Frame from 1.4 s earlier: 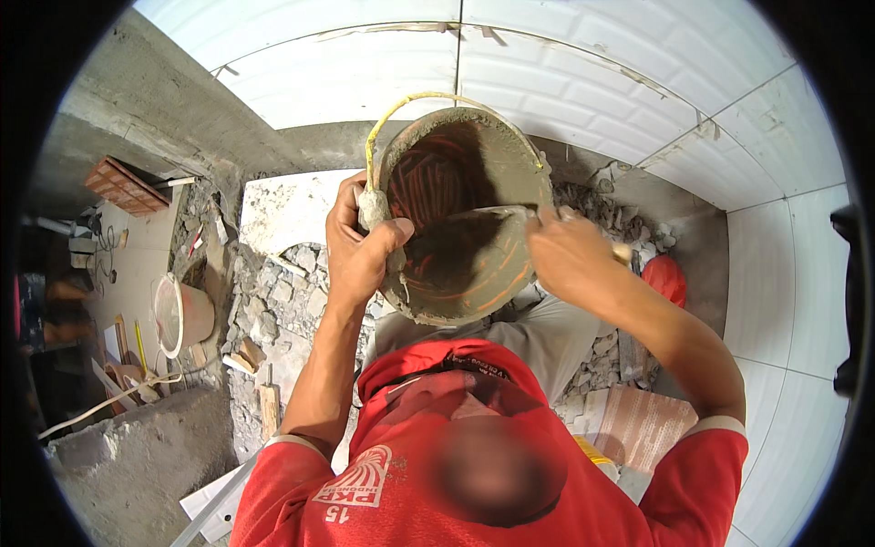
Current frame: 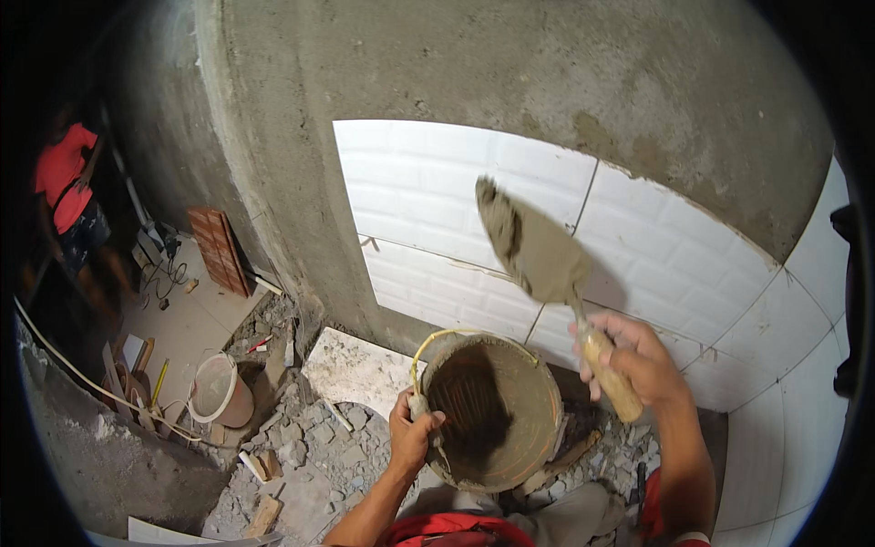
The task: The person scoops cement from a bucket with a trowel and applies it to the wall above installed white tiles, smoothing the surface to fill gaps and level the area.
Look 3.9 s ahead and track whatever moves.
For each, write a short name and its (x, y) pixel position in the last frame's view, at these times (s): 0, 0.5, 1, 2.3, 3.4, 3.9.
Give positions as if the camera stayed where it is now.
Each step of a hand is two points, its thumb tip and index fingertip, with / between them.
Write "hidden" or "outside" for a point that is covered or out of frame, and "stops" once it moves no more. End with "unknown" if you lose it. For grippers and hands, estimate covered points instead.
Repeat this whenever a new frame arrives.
cement bucket with yellow handle: (489, 410) (372, 405) (318, 459) (329, 458) (340, 453) (342, 452)
trowel with wooden handle: (563, 284) (485, 156) (512, 163) (523, 143) (502, 135) (485, 137)
left hand: (438, 416)/(430, 392) (324, 418)/(316, 414) (291, 463)/(284, 462) (305, 465)/(292, 462) (319, 458)/(299, 451) (321, 457)/(302, 448)
right hand: (602, 357)/(572, 331) (499, 200)/(498, 181) (528, 207)/(526, 176) (538, 197)/(547, 176) (513, 187)/(526, 175) (504, 198)/(519, 188)

